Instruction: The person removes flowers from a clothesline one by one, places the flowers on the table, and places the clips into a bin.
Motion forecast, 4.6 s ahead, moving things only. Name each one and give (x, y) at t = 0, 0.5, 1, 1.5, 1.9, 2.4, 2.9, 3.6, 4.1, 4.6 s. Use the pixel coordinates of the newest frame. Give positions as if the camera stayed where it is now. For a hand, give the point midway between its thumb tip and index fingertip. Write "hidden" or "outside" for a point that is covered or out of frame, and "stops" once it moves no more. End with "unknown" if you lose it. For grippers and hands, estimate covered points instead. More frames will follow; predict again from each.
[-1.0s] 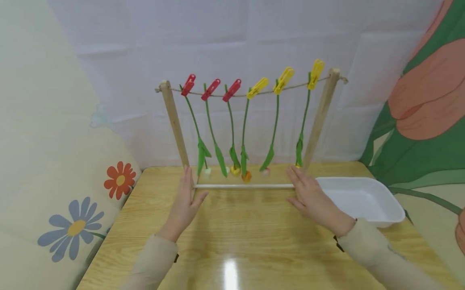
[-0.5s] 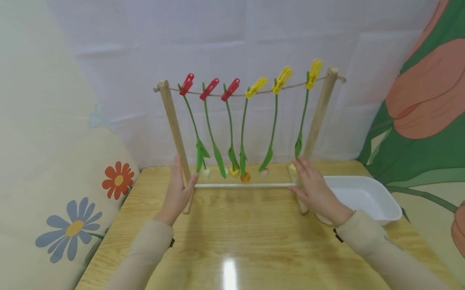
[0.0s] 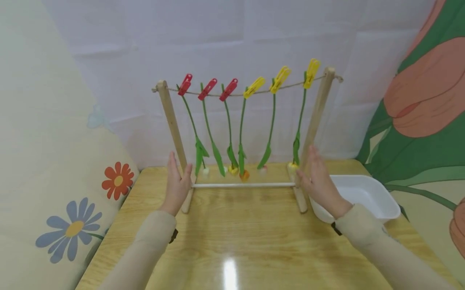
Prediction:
left hand: (181, 156) (173, 145) (179, 142) (185, 147) (184, 150) stops
right hand: (308, 160) (319, 140) (311, 135) (309, 142) stops

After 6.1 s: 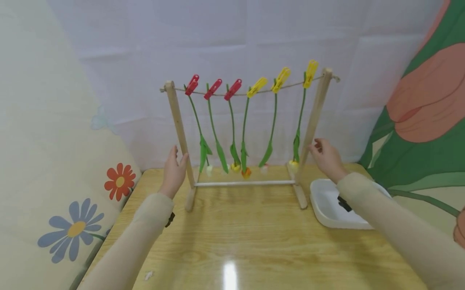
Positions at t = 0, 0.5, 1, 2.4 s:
left hand: (181, 149) (180, 149) (187, 139) (192, 120)
right hand: (316, 142) (315, 139) (312, 133) (273, 107)

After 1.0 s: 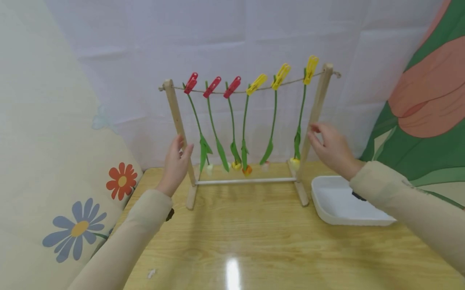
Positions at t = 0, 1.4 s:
left hand: (187, 138) (192, 118)
right hand: (313, 130) (273, 104)

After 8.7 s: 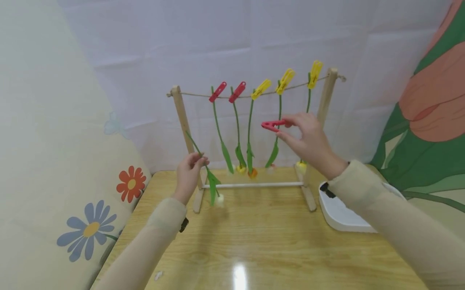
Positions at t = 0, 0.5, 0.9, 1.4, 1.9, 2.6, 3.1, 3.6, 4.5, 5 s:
white tulip with green stem: (208, 170) (207, 174) (207, 178) (207, 182) (208, 186) (217, 193) (222, 196) (230, 200) (241, 203) (246, 204)
red clothespin: (272, 126) (284, 133) (291, 139) (299, 144) (310, 150) (318, 159) (321, 164) (325, 169) (333, 177) (337, 183)
left hand: (206, 157) (202, 165) (200, 172) (199, 178) (197, 185) (204, 192) (209, 196) (217, 201) (229, 204) (234, 205)
right hand: (282, 127) (295, 134) (301, 142) (311, 147) (321, 154) (329, 162) (333, 167) (336, 171) (344, 178) (348, 185)

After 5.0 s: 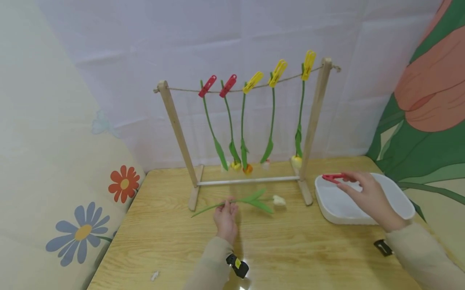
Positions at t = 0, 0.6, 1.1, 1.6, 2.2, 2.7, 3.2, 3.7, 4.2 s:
white tulip with green stem: (241, 201) (249, 202) (253, 201) (256, 201) (260, 200) stops
red clothespin: (333, 177) (335, 183) (335, 184) (337, 189) (334, 193) (330, 196) (331, 200) (331, 204) (332, 207)
left hand: (229, 202) (238, 202) (242, 202) (247, 201) (251, 198) (251, 198) (248, 201) (248, 206) unknown
right hand: (344, 179) (346, 185) (345, 187) (346, 192) (341, 197) (336, 199) (339, 201) (342, 207) (342, 209)

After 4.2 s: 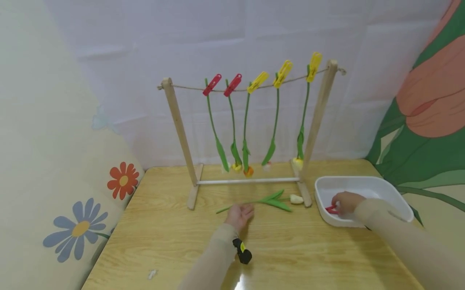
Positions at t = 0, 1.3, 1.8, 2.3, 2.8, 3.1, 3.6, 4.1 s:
right hand: (341, 212) (350, 202) (352, 200) (350, 200) (344, 198) (339, 197) (329, 195) (318, 193)

